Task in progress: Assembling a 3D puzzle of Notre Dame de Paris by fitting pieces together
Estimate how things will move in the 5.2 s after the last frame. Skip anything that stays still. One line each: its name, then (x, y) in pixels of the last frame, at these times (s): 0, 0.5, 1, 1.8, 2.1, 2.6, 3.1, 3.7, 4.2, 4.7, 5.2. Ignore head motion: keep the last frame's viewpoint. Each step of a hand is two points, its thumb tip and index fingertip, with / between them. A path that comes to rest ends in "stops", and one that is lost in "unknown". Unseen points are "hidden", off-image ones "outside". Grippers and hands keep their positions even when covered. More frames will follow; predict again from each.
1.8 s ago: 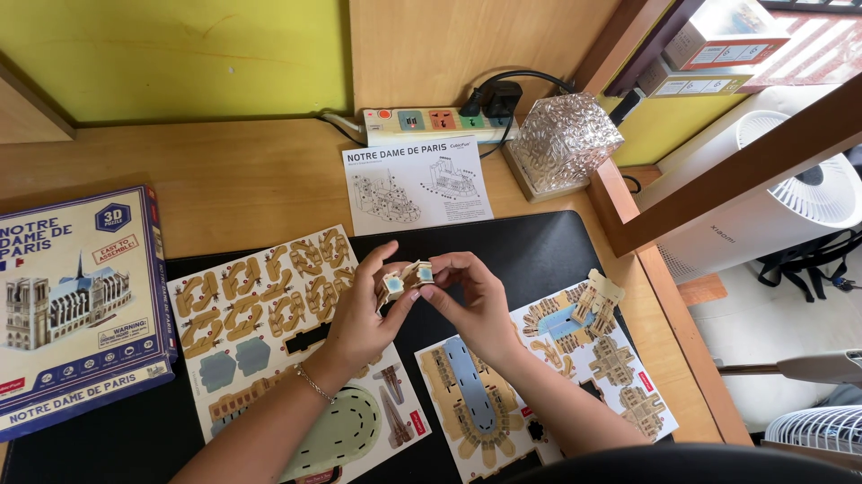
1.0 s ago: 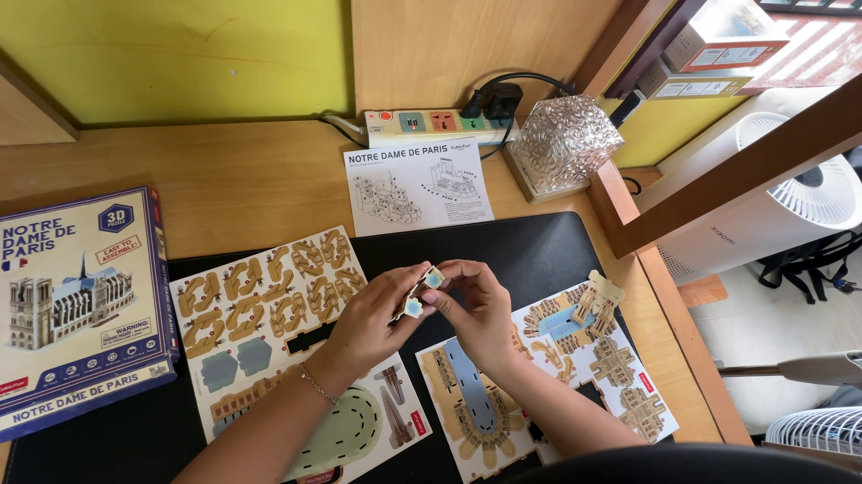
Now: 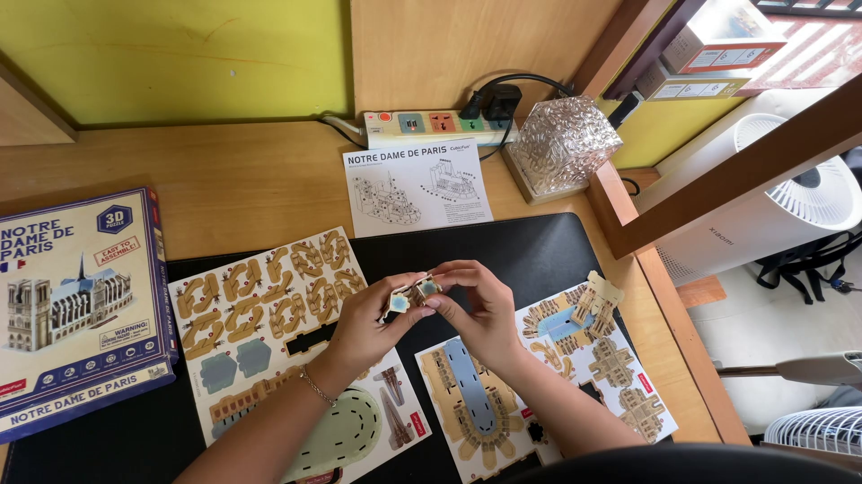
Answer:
folded cardboard twin-tower facade piece: (409, 297) (408, 298) (407, 296) (408, 290) (407, 288) (401, 279) (401, 281) (411, 299) (418, 306) stops
left hand: (426, 308)/(421, 277) (424, 304)/(421, 275) (423, 306)/(421, 282) (427, 305)/(421, 273) (426, 306)/(418, 263) (418, 295)/(411, 258) (407, 289)/(404, 259) (438, 329)/(412, 245) (439, 357)/(430, 267) (436, 328)/(431, 270) (442, 334)/(435, 276)
right hand: (427, 296)/(434, 275) (422, 296)/(430, 286) (422, 297)/(429, 271) (428, 295)/(435, 261) (429, 293)/(435, 266) (440, 286)/(435, 259) (453, 275)/(451, 264) (438, 287)/(438, 285) (433, 298)/(434, 303) (435, 309)/(433, 311) (436, 313)/(431, 306)

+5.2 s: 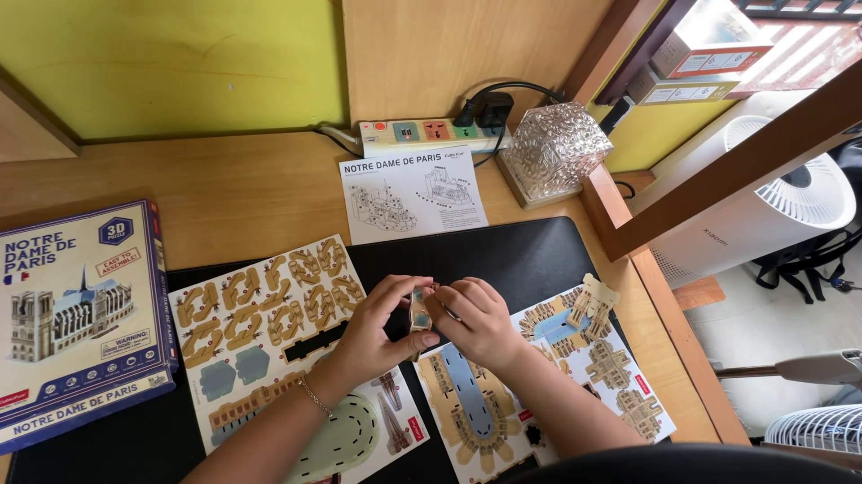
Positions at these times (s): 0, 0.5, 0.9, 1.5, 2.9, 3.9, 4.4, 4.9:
folded cardboard twin-tower facade piece: (419, 309) (403, 299) (409, 297) (430, 288) (417, 275) (421, 279) (422, 288) (421, 288)
narrow tan cardboard wall piece: (436, 298) (431, 322) (431, 322) (431, 322) (431, 322) (469, 288) (461, 288) (471, 280)
left hand: (439, 338)/(431, 281) (421, 316)/(407, 272) (426, 319)/(418, 270) (416, 308)/(407, 267) (395, 299)/(385, 263) (396, 303)/(388, 265) (398, 310)/(394, 268) (398, 314)/(392, 263)
right hand: (432, 317)/(428, 310) (417, 323)/(414, 270) (409, 323)/(418, 261) (421, 313)/(428, 266) (422, 293)/(429, 251) (468, 256)/(475, 240) (424, 298)/(431, 260) (454, 316)/(485, 246)

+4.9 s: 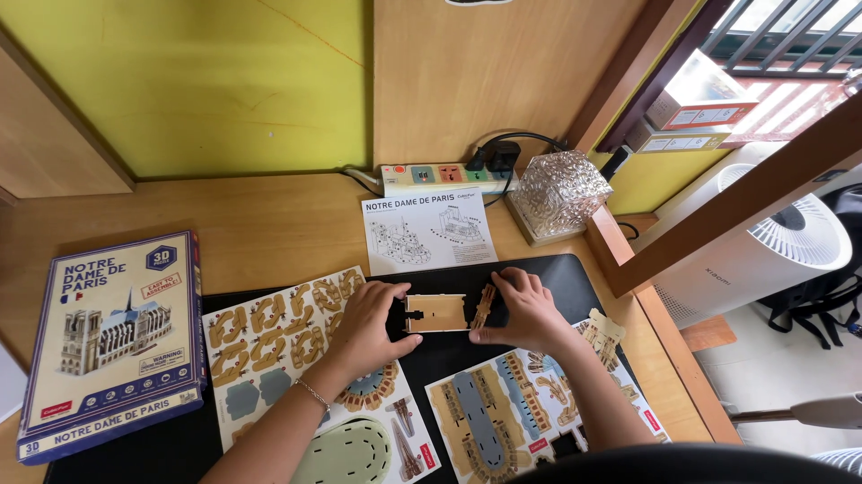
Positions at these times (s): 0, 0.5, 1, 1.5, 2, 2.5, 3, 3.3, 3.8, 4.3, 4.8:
narrow tan cardboard wall piece: (482, 308) (496, 293) (476, 297) (442, 308) (434, 303) (434, 305) (430, 307) (429, 309) stops
left hand: (413, 339)/(408, 290) (417, 333)/(410, 293) (424, 331)/(411, 283) (431, 321)/(424, 304) (426, 321)/(411, 275) (420, 335)/(412, 295) (424, 339)/(413, 298) (424, 340)/(414, 298) (425, 341)/(416, 300) (424, 342)/(414, 306) (424, 341)/(412, 297)
right hand: (466, 341)/(495, 276) (482, 314)/(495, 282) (461, 315)/(459, 299) (449, 311)/(423, 298) (456, 301)/(446, 298) (445, 310)/(442, 295) (438, 320)/(431, 305) (436, 320)/(428, 309) (438, 316)/(432, 311) (433, 311)/(432, 305) (434, 313)/(434, 304)

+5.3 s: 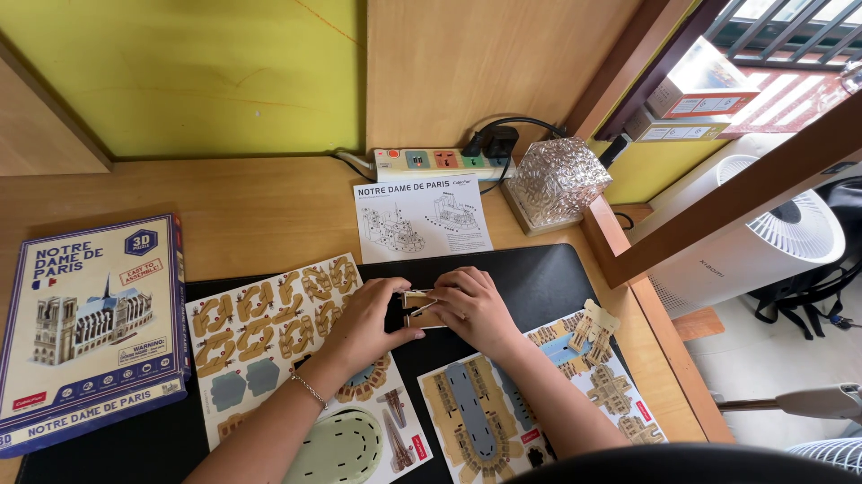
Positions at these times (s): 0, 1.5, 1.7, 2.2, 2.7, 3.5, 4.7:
narrow tan cardboard wall piece: (423, 307) (477, 264) (440, 261) (441, 261) (469, 279) (469, 282) (482, 285)
left hand: (418, 332)/(407, 287) (416, 329)/(410, 288) (416, 330)/(413, 289) (416, 333)/(418, 293) (412, 333)/(419, 291) (408, 324)/(416, 278) (390, 297)/(395, 289)
right hand: (430, 305)/(429, 298) (482, 277)/(490, 252) (482, 280)/(476, 265) (456, 284)/(438, 262) (479, 286)/(471, 265) (465, 286)/(470, 281) (440, 302)/(437, 293)

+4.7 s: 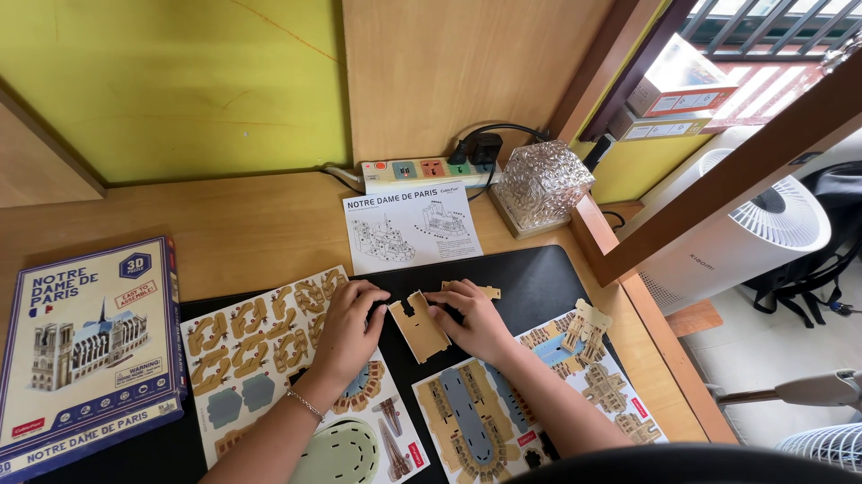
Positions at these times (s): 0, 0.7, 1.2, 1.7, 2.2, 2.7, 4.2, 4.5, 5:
folded cardboard twin-tower facade piece: (419, 327) (418, 329) (417, 332) (413, 329) (413, 330) (417, 338) (426, 346) (427, 342) (431, 337)
left hand: (382, 307)/(386, 298) (385, 306)/(394, 304) (390, 313)/(395, 305) (393, 302)/(389, 290) (395, 306)/(395, 300) (401, 308)/(401, 301) (412, 312)/(411, 306) (408, 309)/(410, 304) (407, 314)/(411, 294)
right hand: (431, 309)/(428, 300) (428, 314)/(425, 307) (426, 321)/(429, 309) (429, 316)/(430, 309) (427, 318)/(427, 308) (435, 298)/(423, 282) (415, 309)/(410, 304) (418, 306)/(414, 301) (425, 298)/(422, 299)

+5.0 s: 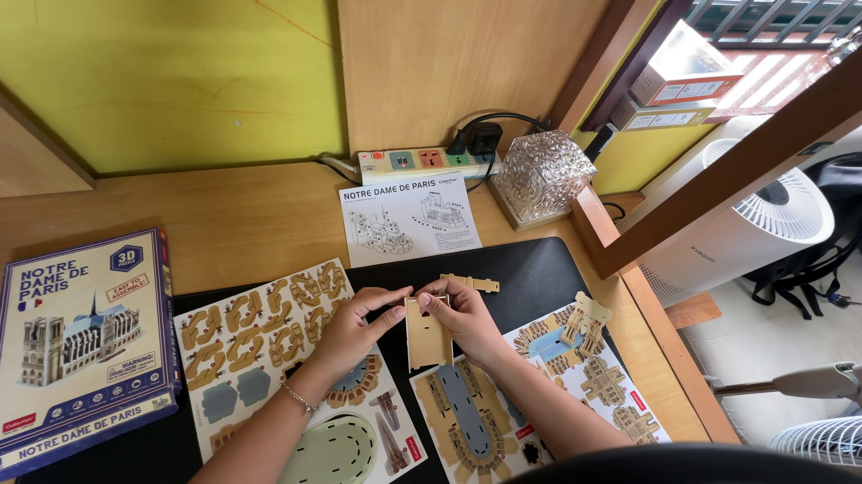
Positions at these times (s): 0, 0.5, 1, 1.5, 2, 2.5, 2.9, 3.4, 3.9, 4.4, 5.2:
folded cardboard twin-tower facade piece: (428, 332) (428, 333) (429, 333) (414, 311) (410, 305) (412, 297) (417, 299) (414, 301) (415, 305) (422, 299) (418, 309)
left hand: (404, 309)/(409, 289) (407, 313)/(410, 292) (409, 312)/(409, 292) (391, 301)/(377, 275) (378, 297)/(383, 275) (369, 293)/(377, 271) (381, 287)/(383, 276) (379, 291)/(386, 280) (382, 291)/(389, 275) (402, 327)/(392, 268) (401, 332)/(392, 290)
right hand: (423, 292)/(420, 293) (424, 292)/(421, 295) (415, 295)/(415, 295) (450, 274)/(434, 269) (451, 274)/(434, 272) (423, 308)/(424, 270) (432, 298)/(429, 272) (422, 303)/(418, 284) (425, 305)/(419, 278) (419, 322)/(423, 280) (421, 331)/(417, 294)

